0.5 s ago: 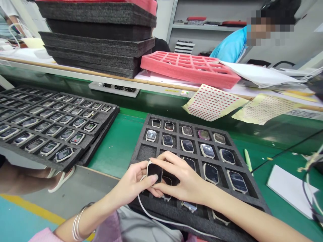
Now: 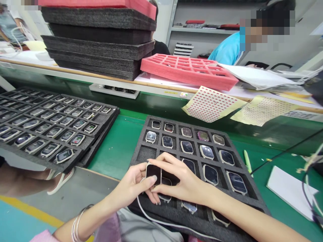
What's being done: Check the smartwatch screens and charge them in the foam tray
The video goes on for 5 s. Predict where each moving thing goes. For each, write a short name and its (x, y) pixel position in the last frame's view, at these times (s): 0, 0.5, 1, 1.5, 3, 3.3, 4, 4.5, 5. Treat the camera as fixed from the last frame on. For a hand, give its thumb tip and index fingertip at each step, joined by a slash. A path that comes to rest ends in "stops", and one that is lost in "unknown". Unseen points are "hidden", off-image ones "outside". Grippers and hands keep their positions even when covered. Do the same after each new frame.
black charging puck with white cable: hidden hidden hidden hidden (146, 167) (160, 165) hidden hidden hidden
silver smartwatch with yellow tab: (154, 175) (154, 177) (154, 175) (154, 175) (149, 156) stops
silver smartwatch: hidden hidden hidden hidden (167, 162) (169, 163) (159, 170) (162, 177) (163, 180)
left hand: (159, 177)/(160, 175) (159, 179)/(160, 173) (159, 174)/(160, 168) (160, 175)/(161, 169) (154, 175)/(154, 168) (169, 178)/(167, 170) (168, 174)/(167, 164) (169, 181)/(168, 174) (170, 183)/(169, 173)
right hand: (155, 186)/(147, 160) (159, 189)/(148, 164) (157, 188)/(148, 160) (156, 188)/(148, 161) (160, 160)/(157, 158) (174, 168)/(166, 160) (166, 177)/(155, 165) (162, 186)/(156, 167) (163, 190)/(157, 169)

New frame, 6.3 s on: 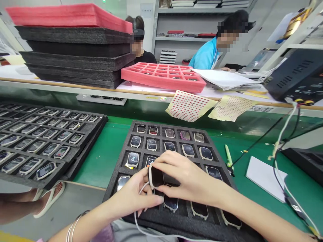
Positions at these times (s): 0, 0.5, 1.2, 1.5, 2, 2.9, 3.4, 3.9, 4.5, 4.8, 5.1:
silver smartwatch: (157, 177) (149, 178) (152, 183) (152, 185) (152, 186) (171, 170) stops
silver smartwatch: (191, 171) (191, 171) (191, 171) (191, 171) (191, 171) (192, 175) (182, 193) (173, 196) (175, 198) stops
left hand: (164, 197)/(161, 174) (157, 180)/(155, 175) (156, 185)/(157, 172) (157, 187)/(158, 172) (157, 188)/(159, 173) (184, 206)/(174, 186) (186, 218)/(185, 189) (183, 201)/(184, 189) (184, 204)/(185, 194) (184, 203)/(186, 192) (184, 204)/(184, 188)
right hand: (163, 182)/(154, 169) (152, 186)/(144, 169) (150, 196)/(146, 176) (151, 196)/(146, 177) (151, 198)/(147, 177) (195, 182)/(192, 174) (192, 201)/(181, 184) (180, 206)/(169, 186) (179, 211)/(171, 186) stops

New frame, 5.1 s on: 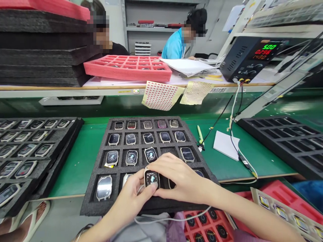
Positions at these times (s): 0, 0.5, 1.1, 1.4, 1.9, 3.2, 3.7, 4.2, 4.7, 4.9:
black charging puck with white cable: hidden hidden (150, 176) (157, 175) (166, 178) hidden (174, 189) (175, 187) hidden hidden
silver smartwatch: (151, 179) (153, 179) (170, 156) stops
silver smartwatch: (187, 154) (187, 154) (190, 156) (190, 155) (176, 184) (168, 185) (188, 157) stops
silver smartwatch: (199, 174) (199, 174) (199, 174) (199, 174) (199, 174) (199, 174) (199, 174) (202, 183) (176, 187) (170, 184)
left hand: (158, 182)/(160, 168) (158, 181)/(160, 170) (163, 188)/(156, 176) (173, 191)/(165, 176) (188, 206)/(180, 176) (178, 191)/(179, 179) (186, 208)/(184, 190) (186, 211)/(186, 190) (186, 202)/(185, 179) (177, 190)/(179, 177)
right hand: (153, 188)/(147, 171) (156, 187)/(149, 170) (192, 161)/(187, 155) (190, 162)/(184, 152) (183, 193)/(171, 170) (171, 199)/(165, 177) (196, 168)/(189, 153) (202, 192)/(196, 176) (179, 191)/(171, 178) (176, 189)/(168, 177)

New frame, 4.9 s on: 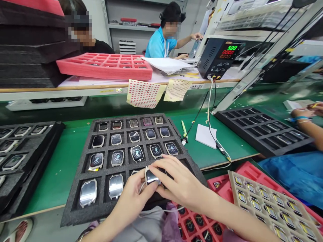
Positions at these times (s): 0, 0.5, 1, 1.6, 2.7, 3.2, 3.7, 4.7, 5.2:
black charging puck with white cable: hidden hidden hidden (141, 171) hidden hidden hidden (124, 170) (110, 171)
silver smartwatch: (152, 176) (153, 180) (154, 182) (180, 170) (177, 168) stops
silver smartwatch: (162, 175) (162, 175) (162, 175) (162, 175) (139, 177) (138, 181) (139, 182) (160, 174) hidden
left hand: (160, 181)/(162, 169) (158, 183)/(160, 174) (161, 185)/(163, 178) (152, 183)/(151, 173) (145, 182)/(147, 169) (143, 184)/(149, 173) (144, 186)/(149, 171) (130, 175)/(133, 166) (117, 178)/(119, 171)
right hand: (158, 180)/(151, 170) (155, 191)/(147, 170) (155, 191)/(148, 170) (185, 177)/(177, 162) (145, 178)/(134, 171) (143, 187)/(132, 171) (141, 189)/(134, 172) (162, 182)/(154, 165) (136, 188)/(137, 178)

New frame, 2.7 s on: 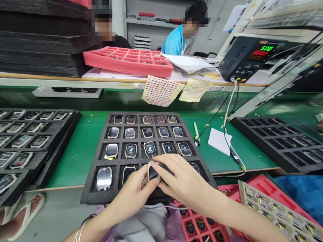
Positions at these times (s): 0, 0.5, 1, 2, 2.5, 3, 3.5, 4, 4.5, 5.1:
black charging puck with white cable: hidden hidden hidden (140, 163) (127, 162) (125, 163) hidden hidden hidden hidden
silver smartwatch: (154, 172) (154, 176) (154, 177) (175, 173) hidden hidden hidden (175, 166) stops
silver smartwatch: (151, 172) (151, 172) (151, 172) (151, 172) (149, 173) (131, 169) (128, 171) (129, 173) (130, 174) (139, 180)
left hand: (161, 178)/(162, 166) (160, 179)/(165, 169) (161, 181)/(164, 168) (147, 169)/(148, 161) (135, 170)/(135, 164) (134, 179)/(138, 160) (134, 172)/(139, 162) (134, 174)/(140, 162) (136, 176)/(140, 163) (144, 191)/(143, 177)
right hand: (161, 174)/(151, 165) (158, 182)/(149, 165) (156, 184)/(151, 167) (177, 180)/(171, 163) (148, 182)/(151, 173) (136, 173)/(131, 162) (132, 174)/(123, 164) (131, 180)/(124, 165) (131, 182)/(127, 167) (141, 190)/(137, 168)

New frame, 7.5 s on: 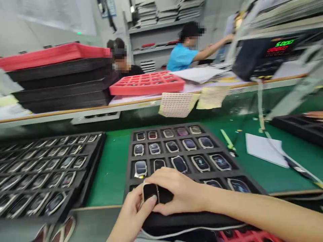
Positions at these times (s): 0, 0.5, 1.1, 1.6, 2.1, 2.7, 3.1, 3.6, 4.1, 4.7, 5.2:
black charging puck with white cable: hidden hidden hidden hidden hidden (120, 192) (117, 202) (115, 201) hidden hidden hidden
silver smartwatch: (150, 194) (150, 192) (147, 193) (147, 197) (148, 200) (157, 199) (151, 201) (142, 202) (142, 202) hidden hidden
silver smartwatch: (136, 200) (136, 200) (136, 200) (136, 200) (136, 200) (136, 200) (135, 200) (138, 187) (131, 196) (128, 207) (129, 208)
left hand: (155, 194)/(157, 185) (159, 199)/(158, 186) (154, 196)/(156, 184) (155, 198)/(154, 186) (154, 201)/(155, 189) (131, 193)/(131, 187) (126, 206)/(128, 194) (123, 220)/(128, 201) (135, 198)/(141, 188) (133, 209)/(139, 195) (133, 209)/(138, 190)
right hand: (154, 204)/(145, 185) (157, 197)/(145, 180) (153, 200)/(142, 184) (150, 210)/(144, 187) (152, 210)/(145, 191) (163, 209)/(155, 189) (138, 206)/(136, 195) (145, 194)/(133, 180) (136, 199)/(127, 190) (131, 214)/(125, 199) (132, 218)/(126, 197)

